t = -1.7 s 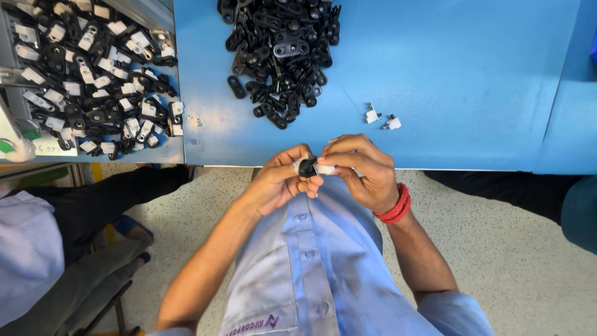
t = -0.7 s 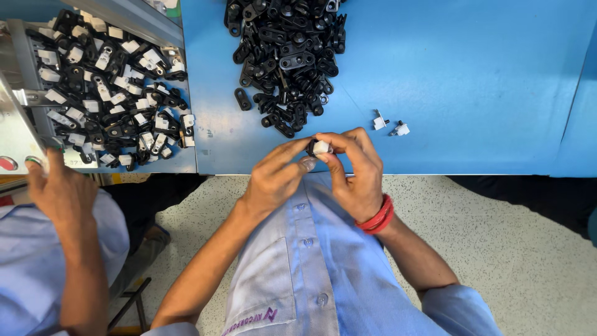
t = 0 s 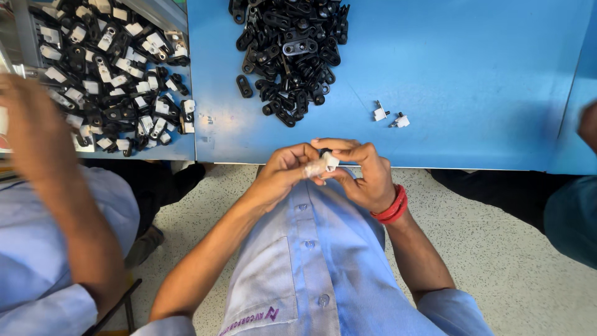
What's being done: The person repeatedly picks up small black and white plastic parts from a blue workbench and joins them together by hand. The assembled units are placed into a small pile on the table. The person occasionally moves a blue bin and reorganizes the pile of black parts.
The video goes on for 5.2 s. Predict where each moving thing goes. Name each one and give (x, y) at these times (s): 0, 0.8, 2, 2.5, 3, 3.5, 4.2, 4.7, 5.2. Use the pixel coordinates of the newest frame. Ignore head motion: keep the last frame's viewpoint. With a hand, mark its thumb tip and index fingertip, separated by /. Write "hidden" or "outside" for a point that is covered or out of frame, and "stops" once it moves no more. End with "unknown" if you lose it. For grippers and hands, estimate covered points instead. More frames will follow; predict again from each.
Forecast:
black oval plastic link: (325, 154) (330, 151) (334, 158) (340, 145) (337, 143) hidden hidden hidden hidden
white block with metal tab: (329, 162) (348, 157) (342, 172) (339, 162) (345, 145) hidden hidden hidden hidden
black oval plastic link: (244, 86) (244, 86) (244, 86) (244, 86) (244, 86) (244, 86) (259, 120) (321, 141) (331, 145)
white block with metal tab: (380, 114) (380, 114) (380, 114) (380, 114) (380, 114) (380, 114) (333, 149) (334, 141) (339, 146)
left hand: (319, 162)/(324, 160) (311, 150)/(321, 148) (318, 164)/(328, 147) (318, 158)/(325, 138) (324, 154)/(328, 130) (179, 104)/(177, 87) (272, 127)/(267, 106) (312, 154)/(311, 136) (314, 162)/(308, 144)
right hand: (324, 166)/(342, 153) (337, 156)/(352, 144) (333, 187)/(345, 159) (322, 172)/(348, 151) (337, 154)/(342, 136) (379, 148)/(398, 126) (333, 149)/(339, 139) (328, 147)/(329, 133) (329, 155)/(329, 139)

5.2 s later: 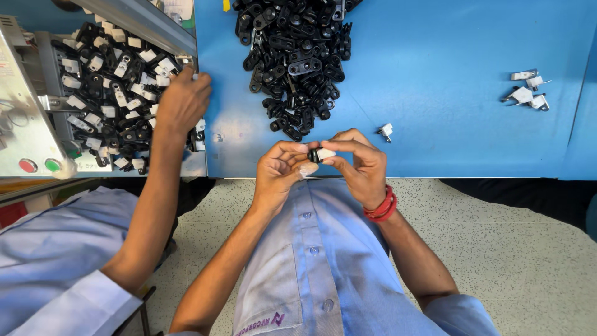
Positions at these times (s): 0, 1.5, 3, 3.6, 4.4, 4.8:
black oval plastic link: (314, 155) (345, 154) (345, 158) (354, 147) hidden hidden
white block with metal tab: (326, 154) (348, 163) (347, 176) (355, 161) hidden hidden
bunch of white blocks with metal tabs: (528, 90) (528, 90) (528, 90) (528, 90) (528, 90) (463, 93)
left hand: (311, 168)/(304, 150) (326, 161)/(330, 157) (322, 166)/(329, 152) (321, 156)/(329, 143) (184, 117)/(184, 103) (251, 128)/(251, 117)
right hand: (325, 161)/(325, 145) (334, 168)/(352, 154) (323, 191)/(343, 164) (323, 177)/(346, 150) (480, 112)/(520, 113) (448, 93)/(451, 86)

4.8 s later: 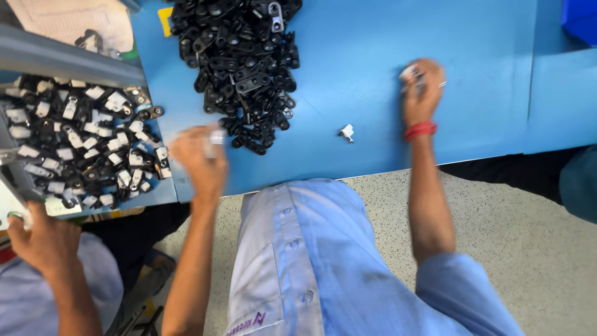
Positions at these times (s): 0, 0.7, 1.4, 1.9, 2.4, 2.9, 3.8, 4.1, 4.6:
bunch of white blocks with metal tabs: (413, 75) (336, 115) stops
black oval plastic link: hidden (305, 137) (302, 150) (285, 160) (283, 170) (288, 151) (309, 157) (304, 157) (306, 170)
white block with metal tab: hidden (328, 137) (311, 133) (303, 153) (292, 168) (300, 153) (321, 161) (315, 168) (312, 186)
left hand: (219, 138)/(216, 127) (297, 138)/(296, 124) (293, 149)/(297, 136) (279, 145)/(300, 158) (285, 159)/(288, 162) (292, 163)/(284, 147) (300, 158)/(308, 159) (301, 159)/(304, 155) (300, 158)/(304, 163)
right hand: (409, 76)/(411, 68) (341, 127)/(345, 121) (310, 145)/(318, 121) (306, 157)/(306, 146) (299, 166)/(294, 158) (301, 165)/(300, 140) (315, 161)/(325, 152) (308, 176)/(322, 162) (301, 202)/(312, 175)

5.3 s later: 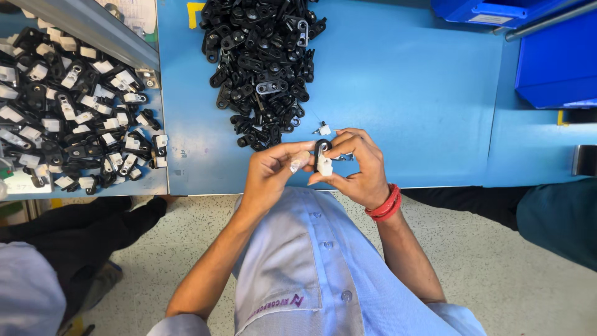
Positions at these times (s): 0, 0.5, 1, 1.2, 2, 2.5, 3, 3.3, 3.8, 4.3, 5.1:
white block with metal tab: (324, 130) (324, 130) (321, 150) (344, 148) (303, 160) (280, 148) (279, 161) (269, 163) (274, 151) (290, 156) (314, 151)
black oval plastic link: (322, 152) (140, 136) (153, 113) (153, 113) (153, 113) hidden hidden hidden hidden hidden hidden
black oval plastic link: hidden hidden hidden hidden (299, 166) (312, 148) (316, 169) (310, 170) (305, 149) (314, 146) (310, 153)
left hand: (304, 158)/(311, 141) (132, 131)/(118, 115) (268, 119)/(265, 103) (275, 118)/(277, 104) (295, 157)/(300, 160) (301, 152)/(302, 142) (303, 160)/(302, 157) (302, 160)/(304, 161) (299, 156)/(299, 140) (306, 155)/(309, 158) (295, 151)/(303, 153)
right hand: (311, 178)/(329, 152) (338, 133)/(346, 117) (321, 148)/(327, 136) (333, 149)/(334, 135) (319, 164)/(314, 153) (318, 146)/(315, 127) (323, 159)/(317, 148) (322, 161)/(311, 152) (313, 155)/(311, 133) (318, 158)/(327, 145) (319, 158)/(327, 149)

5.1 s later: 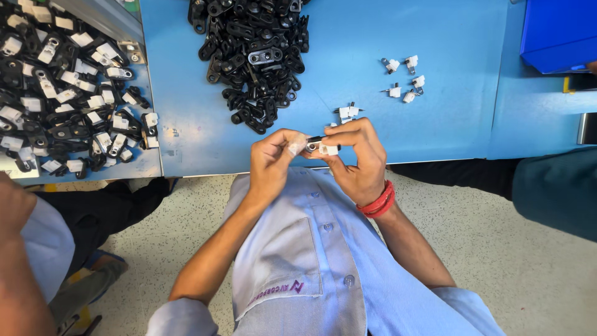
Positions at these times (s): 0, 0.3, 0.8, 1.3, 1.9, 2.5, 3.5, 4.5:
white block with metal tab: (328, 149) (332, 149) (322, 170) (312, 150) (305, 125) hidden hidden hidden
black oval plastic link: (314, 143) (316, 140) (316, 155) (307, 136) (293, 122) hidden hidden hidden
bunch of white blocks with metal tabs: (405, 79) (405, 79) (405, 79) (405, 79) (405, 79) (403, 83) (361, 108) (361, 108)
black oval plastic link: hidden hidden hidden hidden hidden hidden (295, 135) (314, 149)
white block with metal tab: hidden hidden hidden hidden hidden hidden (307, 149) (323, 142)
left hand: (299, 141)/(307, 143) (302, 143)/(306, 140) (299, 151)/(308, 149) (293, 140)/(300, 128) (283, 133)/(287, 114) (136, 105)/(133, 72) (281, 138)/(281, 126) (306, 144)/(306, 135)
right hand: (324, 149)/(333, 140) (317, 151)/(333, 141) (309, 188)/(323, 160) (295, 168)/(316, 138) (293, 139)/(300, 113) (393, 80)/(407, 65) (315, 147)/(312, 138) (322, 149)/(321, 128)

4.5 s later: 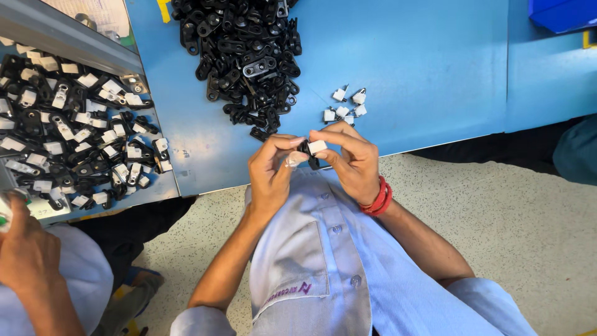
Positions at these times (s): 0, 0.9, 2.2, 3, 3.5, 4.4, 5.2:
black oval plastic link: (310, 155) (304, 165) (315, 147) (316, 157) (311, 157) (173, 122) (162, 133)
white block with metal tab: (317, 147) (297, 156) (325, 157) (323, 172) (313, 170) (164, 115) (159, 126)
white block with metal tab: hidden hidden (328, 122) (328, 122) (328, 122) (328, 122) (295, 159)
left hand: (302, 151)/(300, 142) (300, 162)/(294, 155) (307, 146)/(313, 145) (302, 150)/(310, 152) (305, 169)/(309, 149) (185, 144)/(165, 116) (284, 174)/(276, 161)
right hand: (317, 153)/(313, 134) (315, 154)/(294, 143) (323, 155)/(333, 144) (315, 185)/(326, 159) (313, 187)/(323, 157) (332, 129)/(334, 111) (297, 168)/(297, 150)

